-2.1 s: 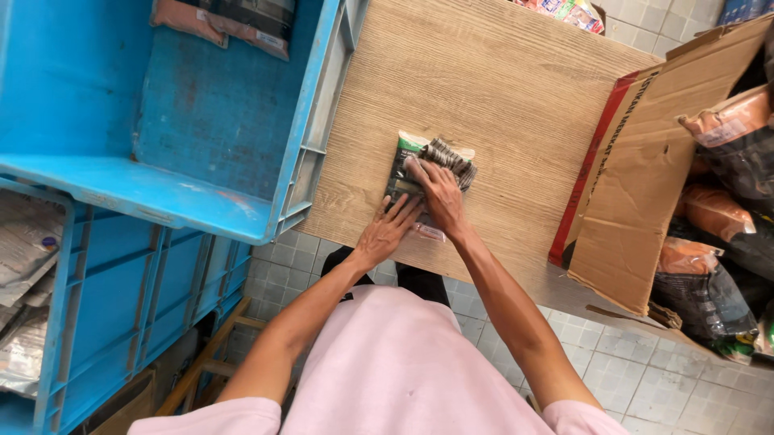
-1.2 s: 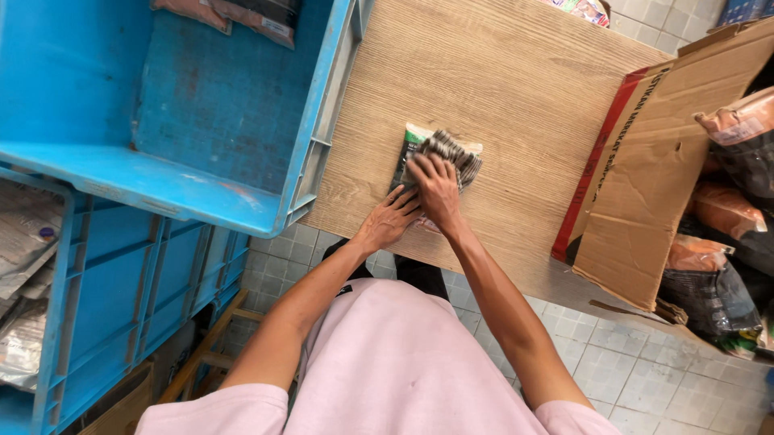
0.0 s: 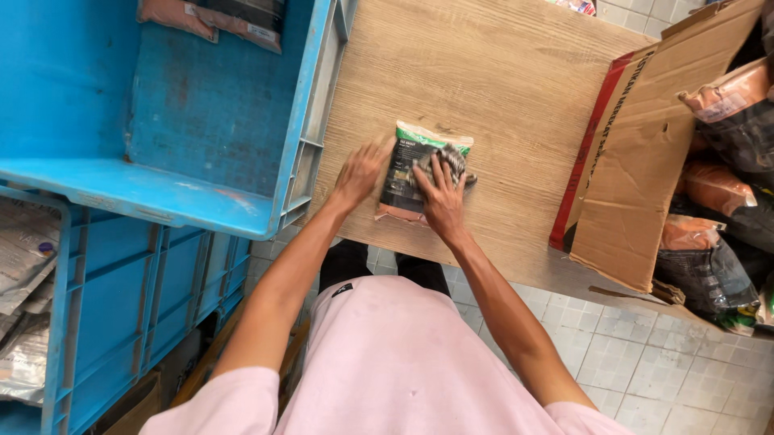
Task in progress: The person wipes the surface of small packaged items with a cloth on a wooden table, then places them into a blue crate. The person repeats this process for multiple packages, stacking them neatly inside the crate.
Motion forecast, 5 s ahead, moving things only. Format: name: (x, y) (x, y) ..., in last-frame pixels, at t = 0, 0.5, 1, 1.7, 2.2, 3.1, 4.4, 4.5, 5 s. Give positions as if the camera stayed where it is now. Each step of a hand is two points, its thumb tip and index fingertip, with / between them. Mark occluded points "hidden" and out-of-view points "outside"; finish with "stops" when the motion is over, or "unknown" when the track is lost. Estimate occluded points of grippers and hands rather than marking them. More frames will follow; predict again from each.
grey checked cloth: (447, 166) (435, 184) (416, 180) (449, 173) (440, 182) (467, 195) (482, 165) (475, 175) (478, 176)
left hand: (378, 163)/(395, 139) (397, 145)/(425, 134) (408, 149)/(412, 113) (409, 148)/(405, 108) (402, 150)/(413, 123) (403, 217)/(421, 152) (399, 213)/(429, 149) stops
right hand: (426, 186)/(415, 167) (407, 201)/(401, 188) (389, 207)/(383, 197) (411, 174)/(410, 159) (406, 188)/(403, 175) (446, 174)/(455, 157) (462, 167)/(460, 138) (456, 182)/(454, 153) (450, 172)/(459, 151)

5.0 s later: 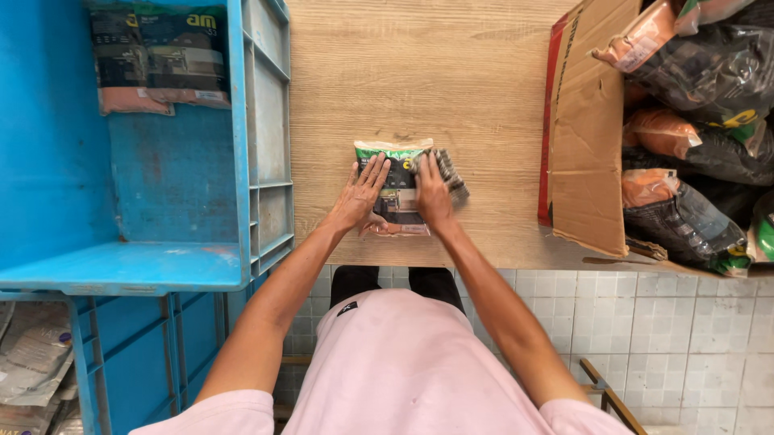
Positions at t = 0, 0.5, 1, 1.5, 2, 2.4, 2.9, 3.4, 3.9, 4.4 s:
grey checked cloth: (445, 175) (447, 196) (444, 228) (444, 228) (416, 203) (412, 165) (415, 171) (423, 158) (400, 204) (385, 219)
left hand: (381, 230)/(390, 163) (382, 231)/(390, 165) (383, 232)/(390, 164) (381, 231)/(389, 166) (380, 223)/(365, 170) (378, 226)/(362, 174) (382, 226)/(356, 175) (382, 228)/(351, 179) (374, 174)/(375, 152) (380, 181)/(387, 155)
right hand: (418, 179)/(420, 156) (426, 199)/(418, 180) (423, 236)/(416, 221) (421, 237)/(415, 227) (392, 209)/(389, 194) (379, 166)/(379, 151) (395, 169)/(393, 156) (389, 152)/(391, 143) (370, 220)/(362, 204) (360, 246)/(352, 245)

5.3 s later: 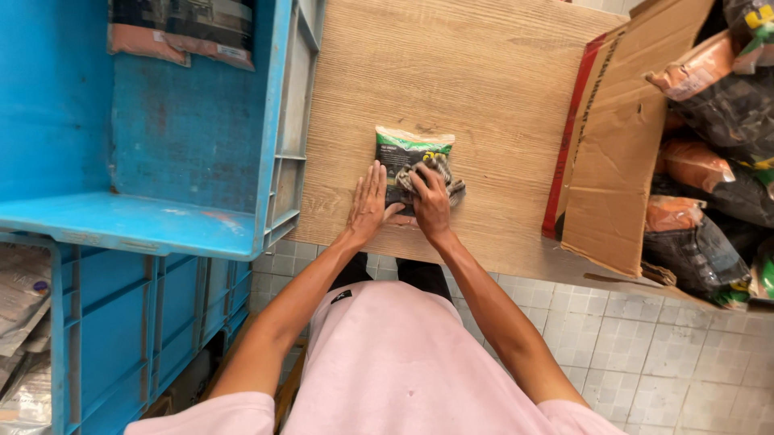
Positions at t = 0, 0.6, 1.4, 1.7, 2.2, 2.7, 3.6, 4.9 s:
grey checked cloth: (431, 181) (420, 177) (492, 218) stops
black and green grout pouch: (410, 176) (410, 173) (411, 177) (411, 176) (410, 175) (437, 224) (289, 95) (276, 17)
left hand: (403, 206)/(385, 168) (391, 202)/(360, 153) (369, 186)/(400, 149) (364, 181)/(407, 147) (357, 185)/(401, 145) (415, 209)/(438, 194) (238, 70)/(250, 54) (249, 12)/outside
right hand: (416, 189)/(410, 172) (396, 189)/(388, 170) (468, 222)/(478, 193) (441, 219)/(446, 205) (409, 190)/(420, 182) (446, 257)/(456, 225) (292, 147)/(332, 57) (273, 31)/outside

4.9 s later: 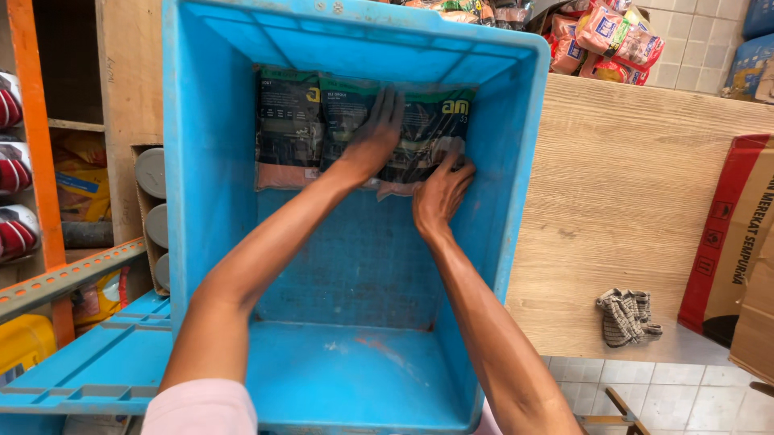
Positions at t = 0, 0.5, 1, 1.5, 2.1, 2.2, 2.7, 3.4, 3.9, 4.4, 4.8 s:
left hand: (392, 137)/(403, 98) (416, 134)/(416, 94) (375, 138)/(355, 101) (350, 112)/(345, 93) (332, 118)/(329, 94) (334, 130)/(332, 104) (349, 114)/(339, 91) (378, 169)/(365, 139) (551, 319)/(566, 285) (733, 389)/(740, 354) outside
right hand: (439, 172)/(470, 146) (377, 175)/(409, 143) (383, 176)/(385, 149) (359, 160)/(359, 142) (354, 163)/(347, 148) (366, 168)/(346, 145) (379, 170)/(354, 142) (398, 226)/(399, 174) (559, 305)/(575, 268) (748, 395)/(760, 361) outside

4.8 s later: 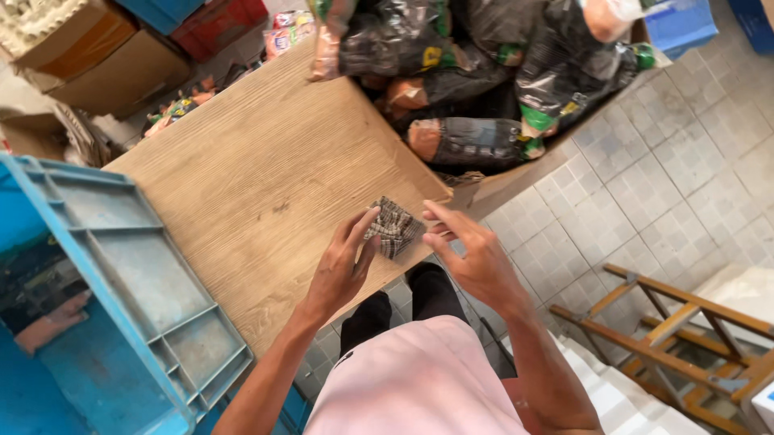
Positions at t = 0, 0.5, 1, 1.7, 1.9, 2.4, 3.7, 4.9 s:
black and green grout pouch: (573, 63) (573, 63) (588, 32) (545, 13) (497, 68) (341, 188) (302, 250) (295, 252)
left hand: (378, 242)/(380, 207) (553, 95)/(552, 35) (628, 43)/outside outside (482, 12)/outside (253, 170)/(284, 171) (275, 247)/(274, 226) (291, 262)/(273, 242)
right hand: (426, 237)/(423, 201) (591, 89)/(642, 52) (552, 85)/(631, 39) (580, 92)/(600, 26) (570, 99)/(596, 52) (379, 202)/(386, 182) (311, 246)/(319, 249) (301, 265)/(290, 242)

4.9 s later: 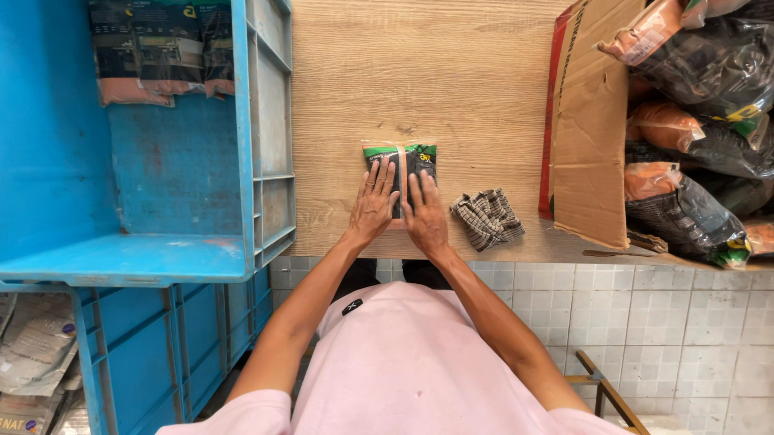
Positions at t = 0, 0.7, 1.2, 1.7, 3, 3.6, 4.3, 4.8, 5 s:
grey checked cloth: (486, 219) (486, 219) (486, 219) (424, 179) (451, 153) (411, 154) (387, 146) (449, 179) (434, 183)
left hand: (397, 192)/(394, 164) (405, 184)/(400, 158) (404, 181)/(397, 155) (411, 198)/(395, 162) stops
right hand: (403, 201)/(411, 175) (403, 193)/(408, 170) (437, 202)/(451, 179) (418, 192)/(415, 171) (432, 159)/(438, 153) (400, 173)/(395, 153) (371, 162)/(369, 151) (434, 187)/(439, 181) (416, 193)/(429, 182)

